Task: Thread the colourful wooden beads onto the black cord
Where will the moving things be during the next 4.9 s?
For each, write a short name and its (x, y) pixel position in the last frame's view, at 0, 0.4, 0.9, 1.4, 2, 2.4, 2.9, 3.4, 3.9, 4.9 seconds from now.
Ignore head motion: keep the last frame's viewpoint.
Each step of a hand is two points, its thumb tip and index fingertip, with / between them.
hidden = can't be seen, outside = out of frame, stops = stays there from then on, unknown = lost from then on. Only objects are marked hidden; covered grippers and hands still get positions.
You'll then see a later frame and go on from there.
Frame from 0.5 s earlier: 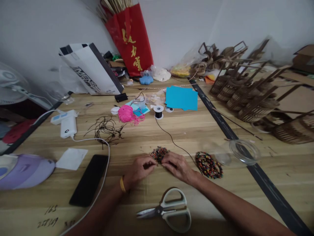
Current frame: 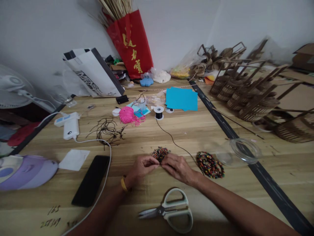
left hand: (159, 167)/(159, 165) (159, 167)/(158, 166) (159, 167)/(158, 166) (160, 168)/(158, 167) (160, 168)/(158, 167) (160, 169)/(158, 167) (161, 169)/(158, 170) (159, 167)/(157, 167) (159, 165)/(159, 167) (162, 169)/(164, 170)
right hand: (163, 166)/(162, 167) (163, 167)/(163, 169) (164, 167)/(163, 169) (163, 167)/(163, 169) (163, 168)/(162, 169) (162, 169)/(161, 170) (161, 171)/(160, 170) (161, 174)/(163, 172) (164, 163)/(164, 165) (166, 159)/(165, 162)

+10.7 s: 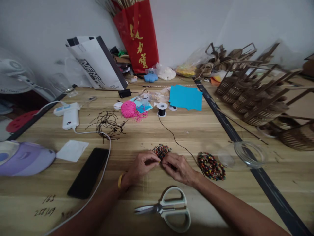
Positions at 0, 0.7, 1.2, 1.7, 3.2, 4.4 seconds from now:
right hand: (164, 165)/(163, 167) (164, 165)/(163, 168) (163, 166)/(162, 167) (162, 168)/(162, 166) (165, 159)/(163, 160) (165, 159)/(164, 161)

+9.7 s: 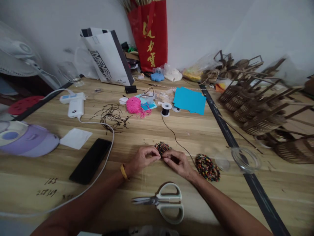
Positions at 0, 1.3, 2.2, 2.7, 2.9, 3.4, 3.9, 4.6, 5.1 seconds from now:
small wooden bead: hidden hidden (157, 155) (158, 156) (158, 156) (159, 157) (159, 158) (160, 161) (160, 161)
left hand: (161, 157)/(160, 158) (153, 154)/(155, 156) (155, 156)/(156, 156) (156, 158)/(158, 158) (156, 158)/(158, 158) (157, 159)/(159, 159) (158, 160)/(159, 160) (160, 163)/(159, 161) (160, 162)/(158, 162)

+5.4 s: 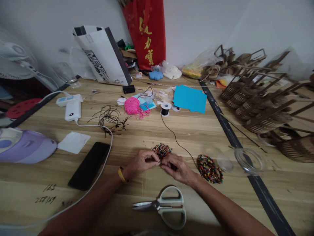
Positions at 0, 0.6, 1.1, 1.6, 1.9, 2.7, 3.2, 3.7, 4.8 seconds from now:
small wooden bead: (160, 164) (160, 165) (160, 165) (156, 156) (150, 149) hidden hidden hidden hidden
left hand: (160, 165)/(158, 164) (160, 166)/(160, 167) (160, 165)/(160, 166) (156, 156)/(155, 159) (150, 150)/(150, 152) (152, 154)/(152, 156) (156, 162)/(155, 160) (158, 165)/(158, 164) (158, 166)/(158, 165)

